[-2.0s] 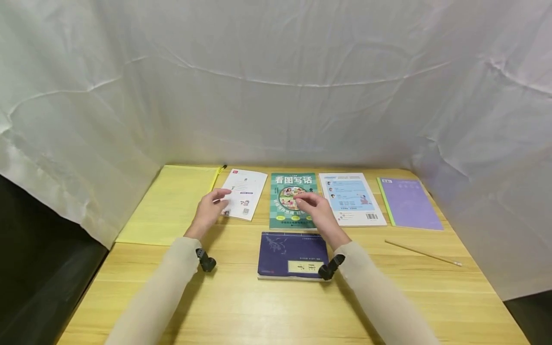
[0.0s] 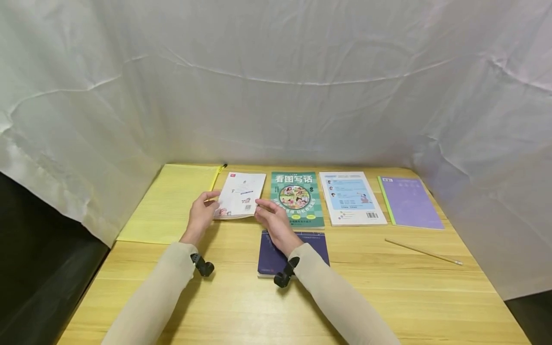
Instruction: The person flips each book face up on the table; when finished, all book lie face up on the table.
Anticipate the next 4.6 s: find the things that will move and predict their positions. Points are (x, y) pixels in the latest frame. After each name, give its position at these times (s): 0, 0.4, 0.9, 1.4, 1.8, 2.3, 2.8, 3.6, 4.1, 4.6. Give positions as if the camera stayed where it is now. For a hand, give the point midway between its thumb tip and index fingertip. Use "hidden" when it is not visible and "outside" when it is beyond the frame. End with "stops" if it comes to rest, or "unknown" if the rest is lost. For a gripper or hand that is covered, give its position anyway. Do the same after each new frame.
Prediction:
small white children's book with cartoon father and son: (240, 196) (243, 201) (242, 196) (246, 193) (253, 195) (259, 204) (265, 211) (276, 216) (284, 218) (285, 213)
left hand: (220, 198) (221, 204) (223, 205) (224, 205) (231, 207) (235, 210) (235, 212) (238, 213) (247, 215) (246, 208)
right hand: (258, 205) (255, 208) (257, 207) (265, 204) (272, 204) (280, 204) (294, 202) (310, 205) (318, 205) (325, 205)

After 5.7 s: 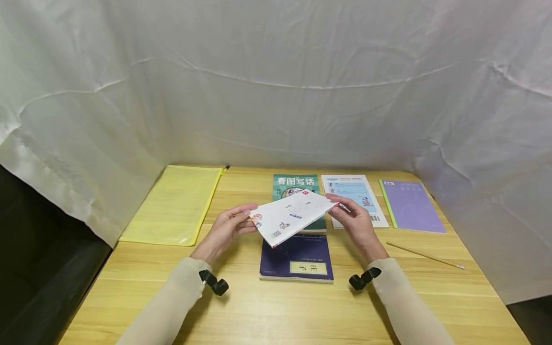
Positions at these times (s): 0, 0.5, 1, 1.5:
small white children's book with cartoon father and son: (292, 216) (293, 208) (295, 203) (298, 203)
right hand: (333, 204) (335, 203) (339, 201) (341, 192)

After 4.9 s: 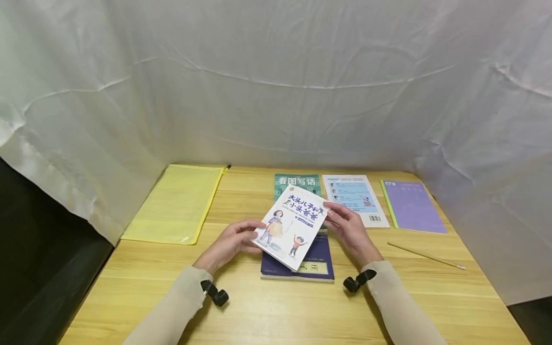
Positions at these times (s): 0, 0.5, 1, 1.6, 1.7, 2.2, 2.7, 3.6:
small white children's book with cartoon father and son: (292, 226) (288, 218) (276, 207) (259, 199) (258, 198) (246, 196) (244, 198) (243, 199)
left hand: (263, 231) (261, 226) (256, 222) (240, 213) (238, 211) (227, 206) (226, 207) (254, 207)
right hand: (327, 208) (312, 213) (297, 217) (277, 212) (276, 212) (267, 211) (265, 213) (302, 200)

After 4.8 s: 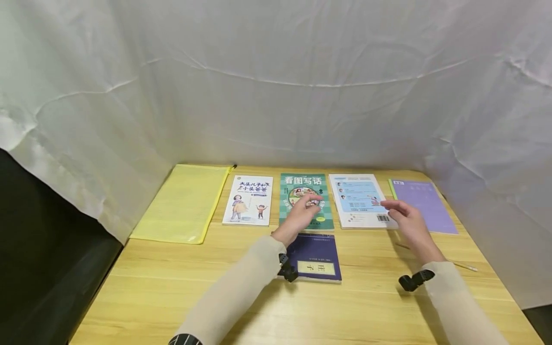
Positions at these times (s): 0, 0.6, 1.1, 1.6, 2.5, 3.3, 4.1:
white book with sunset cover and blue back panel: (361, 200) (361, 200) (362, 200) (362, 198) (366, 201) (364, 208) (351, 217)
left hand: (323, 202) (348, 215) (350, 218) (350, 218) (347, 214) (336, 216) (313, 207)

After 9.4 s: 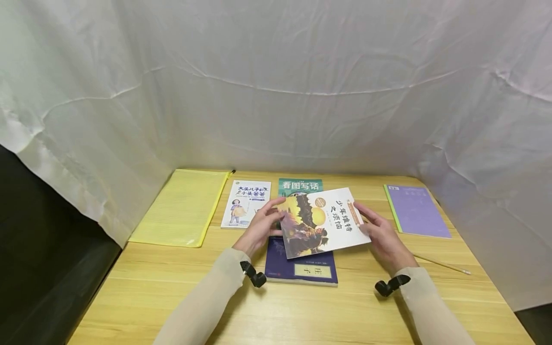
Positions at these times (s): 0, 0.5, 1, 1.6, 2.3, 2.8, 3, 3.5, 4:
white book with sunset cover and blue back panel: (323, 222) (320, 226) (320, 225) (321, 228) (325, 224) (329, 212) (330, 212) (342, 201) (355, 200)
left hand: (286, 205) (285, 209) (287, 213) (293, 219) (299, 221) (304, 213) (308, 214) (321, 206) (337, 210)
right hand: (357, 215) (356, 213) (359, 213) (360, 212) (361, 211) (356, 213) (358, 213) (367, 211) (380, 207)

